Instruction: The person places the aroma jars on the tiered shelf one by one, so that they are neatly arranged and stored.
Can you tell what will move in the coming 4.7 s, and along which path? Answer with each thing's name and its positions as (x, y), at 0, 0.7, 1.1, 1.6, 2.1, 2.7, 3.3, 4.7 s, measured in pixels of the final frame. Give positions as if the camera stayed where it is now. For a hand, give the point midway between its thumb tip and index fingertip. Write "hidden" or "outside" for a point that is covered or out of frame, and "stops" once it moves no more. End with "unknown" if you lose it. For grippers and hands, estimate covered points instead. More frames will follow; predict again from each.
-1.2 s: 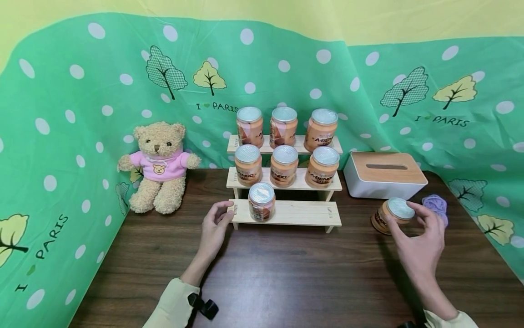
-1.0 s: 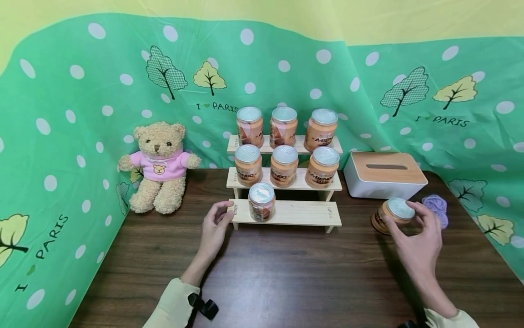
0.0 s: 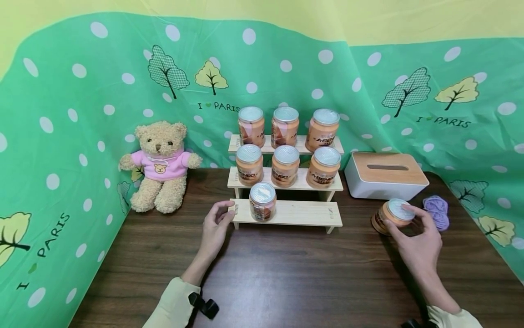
orange aroma jar with silver lid: (392, 217) (388, 216) (382, 216) (369, 217) (353, 217) (332, 217) (318, 211) (307, 203)
right hand: (406, 214) (403, 214) (397, 215) (385, 218) (366, 219) (343, 218) (329, 212) (318, 204)

